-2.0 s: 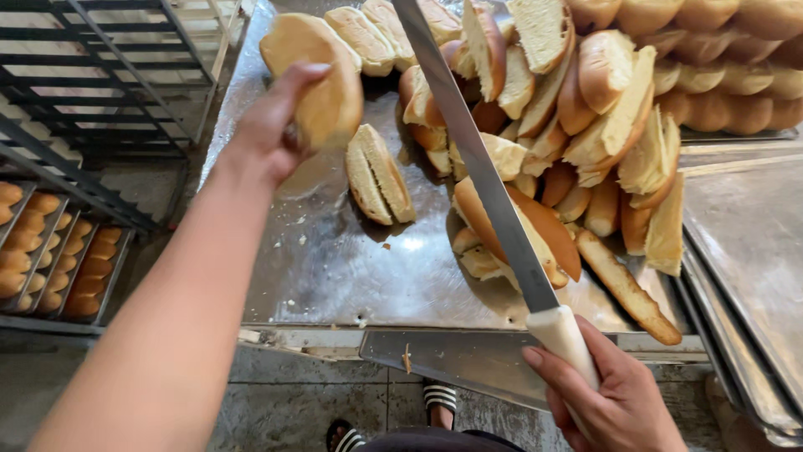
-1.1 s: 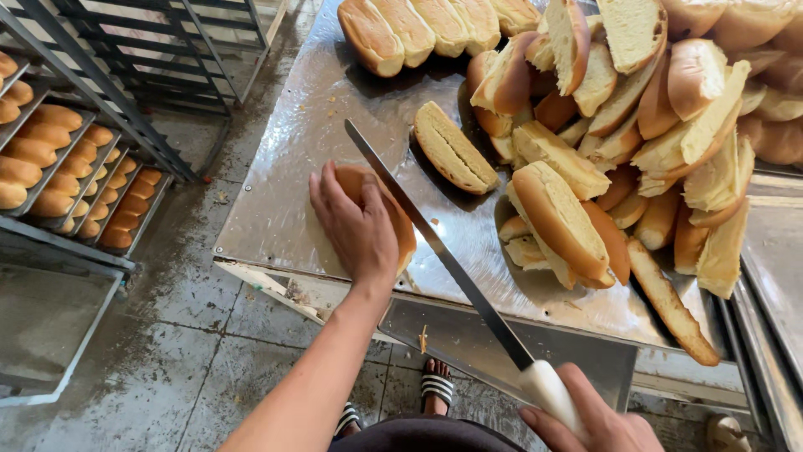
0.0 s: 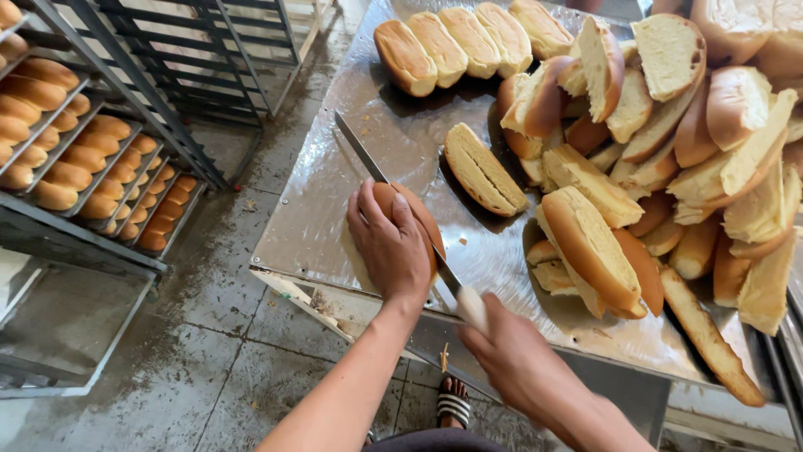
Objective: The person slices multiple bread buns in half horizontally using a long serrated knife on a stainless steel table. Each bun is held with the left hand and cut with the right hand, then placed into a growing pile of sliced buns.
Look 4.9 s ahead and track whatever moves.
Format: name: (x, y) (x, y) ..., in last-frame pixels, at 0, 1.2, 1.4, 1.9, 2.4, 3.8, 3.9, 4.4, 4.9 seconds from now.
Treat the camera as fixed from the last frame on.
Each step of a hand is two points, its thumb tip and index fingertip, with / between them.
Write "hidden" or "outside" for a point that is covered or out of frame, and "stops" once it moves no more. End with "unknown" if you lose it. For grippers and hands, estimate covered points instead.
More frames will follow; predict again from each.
long serrated knife with white handle: (420, 236) (447, 284) (479, 318) (513, 270) (497, 293) (496, 313) (481, 291) (485, 295) (586, 216)
golden bread bun: (404, 232) (408, 230) (398, 219) (394, 251) (409, 226) (414, 225) (413, 219) (419, 218) (386, 185)
left hand: (395, 196)/(365, 180) (411, 203)/(362, 179) (389, 181)/(340, 168) (397, 222)/(349, 200) (396, 185)/(371, 172) (399, 180)/(377, 167) (398, 180)/(376, 169) (402, 183)/(379, 170) (409, 181)/(359, 161)
right hand: (471, 337)/(483, 325) (487, 381)/(499, 352) (507, 403)/(523, 372) (554, 384)/(573, 351) (568, 412)/(588, 368) (547, 394)/(557, 363) (540, 387)/(549, 355) (541, 393)/(554, 352) (626, 344)/(616, 315)

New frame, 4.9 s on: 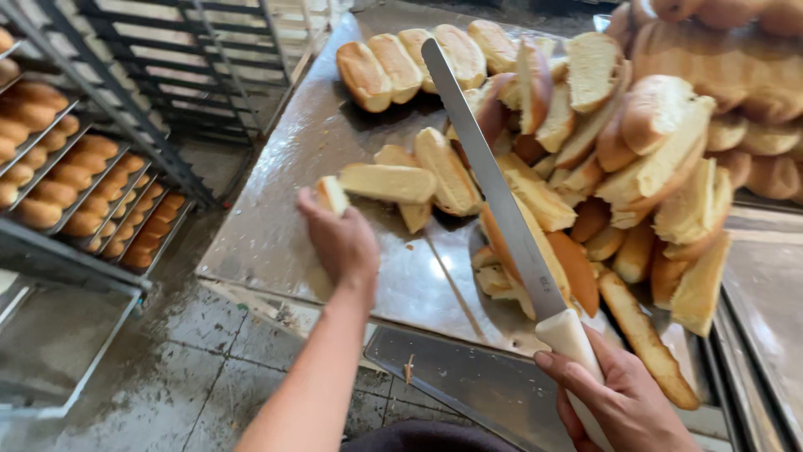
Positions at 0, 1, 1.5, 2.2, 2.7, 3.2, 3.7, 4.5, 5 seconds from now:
long serrated knife with white handle: (512, 229) (519, 143) (428, 252) (512, 215) (474, 222) (411, 139) (398, 173) stops
golden bread bun: (341, 203) (390, 212) (390, 212) hidden hidden hidden hidden hidden hidden
cut bun slices with pale crumb: (447, 172) (451, 154) (457, 145) stops
dark-topped bread bun: (363, 77) (363, 77) (350, 71) (274, 185) (253, 236) (157, 214) (162, 244) (149, 245) (197, 203)
browned bread bun: (395, 68) (395, 68) (383, 66) (321, 177) (293, 215) (222, 205) (218, 232) (217, 228) (260, 194)
browned bread bun with torn side: (424, 58) (424, 58) (411, 58) (338, 147) (324, 187) (260, 187) (248, 207) (255, 207) (288, 177)
golden-brown bread bun: (460, 55) (460, 55) (441, 54) (344, 128) (347, 161) (296, 171) (282, 187) (292, 186) (350, 156)
small brown bread bun: (494, 45) (494, 45) (468, 38) (358, 87) (370, 126) (317, 140) (344, 164) (329, 116) (329, 116)
left hand: (342, 200)/(297, 182) (444, 113)/(429, 90) (356, 58)/(349, 63) (254, 199)/(279, 143) (267, 210)/(211, 207) (176, 197)/(131, 159) (164, 218)/(155, 200) (127, 220)/(146, 194) (207, 173)/(207, 149)
right hand: (538, 352)/(537, 324) (509, 239)/(513, 233) (481, 360)/(493, 330) (533, 303)/(549, 306) (496, 316)/(511, 299) (427, 202)/(450, 167) (334, 165)/(366, 143) (296, 170)/(300, 185) (321, 144)/(352, 127)

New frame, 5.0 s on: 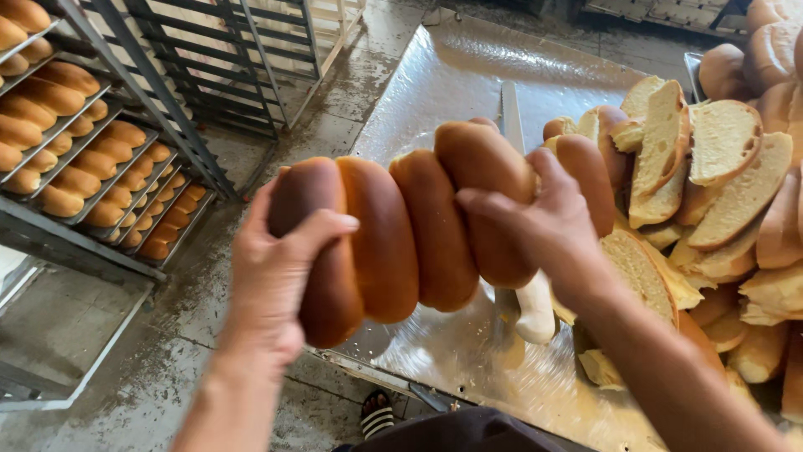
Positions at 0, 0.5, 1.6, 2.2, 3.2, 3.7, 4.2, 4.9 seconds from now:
long serrated knife with white handle: (518, 207) (518, 207) (518, 207) (518, 207) (518, 207) (524, 214) (546, 207) (778, 121)
dark-topped bread bun: (314, 251) (341, 290) (298, 259) (387, 220) (422, 286) (419, 295) stops
browned bread bun: (379, 239) (384, 259) (354, 243) (455, 207) (648, 132) stops
browned bread bun with torn side: (435, 231) (450, 222) (557, 151) (520, 173) stops
golden-brown bread bun: (489, 201) (509, 192) (513, 151) (513, 151) (513, 151) (524, 138) (518, 119) (538, 82)
left hand: (335, 216)/(316, 173) (331, 239)/(356, 227) (319, 220)/(298, 200) (367, 160)/(392, 153) (424, 241)/(375, 212) (549, 160)/(502, 106) (521, 105)/(489, 98) (548, 101)/(508, 77)
right hand: (468, 187)/(490, 163) (505, 184)/(506, 173) (521, 130)/(553, 127) (447, 171)/(434, 161) (512, 218)/(530, 179) (511, 250)/(551, 208) (535, 248)/(548, 224) (752, 245)/(713, 176)

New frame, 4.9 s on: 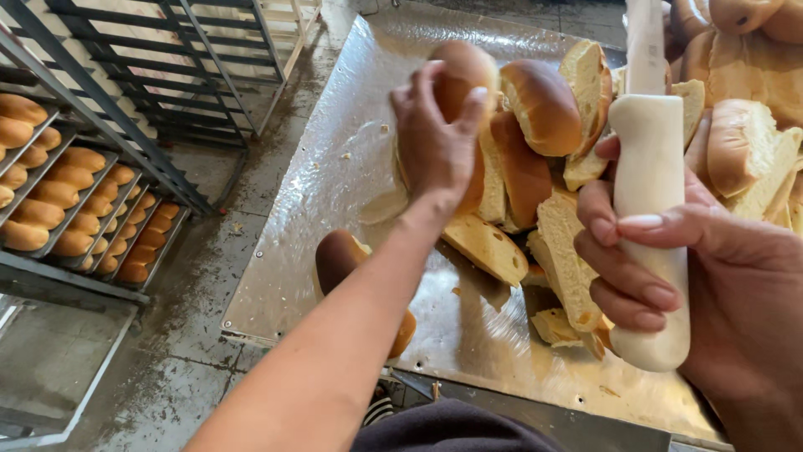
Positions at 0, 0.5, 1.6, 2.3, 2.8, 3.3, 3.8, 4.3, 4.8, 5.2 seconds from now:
long serrated knife with white handle: (647, 107) (485, 262) (588, 214) (503, 313) (536, 366) (448, 290) (448, 302) (463, 340) (491, 367) (448, 318)
dark-topped bread bun: (364, 291) (374, 294) (360, 270) (403, 298) (422, 292) (417, 290) (420, 286) (429, 280) (428, 290) (403, 298)
golden-brown bread bun: (462, 78) (487, 91) stops
left hand: (478, 94)/(439, 74) (370, 247)/(330, 227) (370, 246)/(364, 230) (369, 246)/(330, 247) (393, 233)/(362, 223) (393, 237)/(370, 225) (399, 236)/(372, 222) (408, 235)/(381, 219) (415, 239)/(371, 228) (416, 259)/(368, 239)
right hand: (630, 230)/(600, 164) (534, 389)/(550, 358) (559, 302)/(571, 304) (568, 428)/(578, 400) (595, 451)/(616, 419) (511, 385)/(528, 363) (511, 405)/(524, 375) (520, 446)/(543, 408) (537, 450)/(560, 417) (483, 438)/(507, 418)

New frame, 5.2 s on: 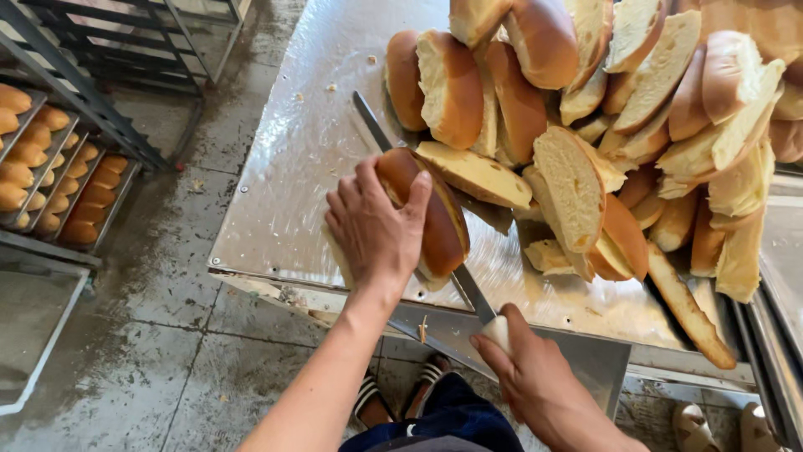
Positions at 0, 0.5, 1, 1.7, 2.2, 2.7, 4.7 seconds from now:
long serrated knife with white handle: (449, 251) (464, 275) (477, 268) (459, 295) (464, 316) (465, 317) (686, 263)
dark-topped bread bun: (424, 213) (460, 260) (389, 257) (392, 242) (395, 243) (403, 247) (697, 80)
left hand: (428, 183)/(375, 168) (480, 214)/(419, 177) (369, 200)/(329, 180) (363, 201)/(338, 177) (366, 203)/(345, 179) (368, 203)/(348, 179) unknown
right hand: (490, 354)/(508, 337) (498, 374)/(514, 358) (528, 390)/(546, 352) (516, 397)/(532, 355) (507, 407)/(527, 365) (510, 414)/(528, 380) (651, 406)/(649, 370)

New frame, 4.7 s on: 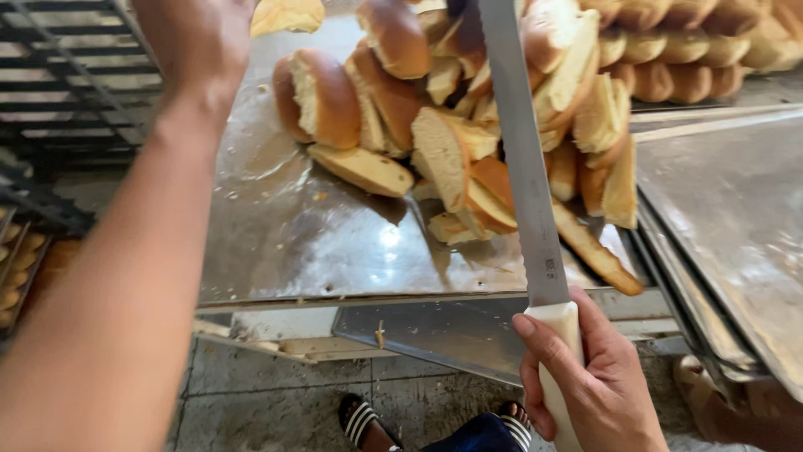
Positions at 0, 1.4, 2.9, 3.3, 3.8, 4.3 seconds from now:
long serrated knife with white handle: (532, 195) hidden (358, 258) (406, 293) (424, 294) (338, 253)
golden-brown bread bun: hidden (314, 230) (316, 224) (267, 242) (309, 238) (307, 243)

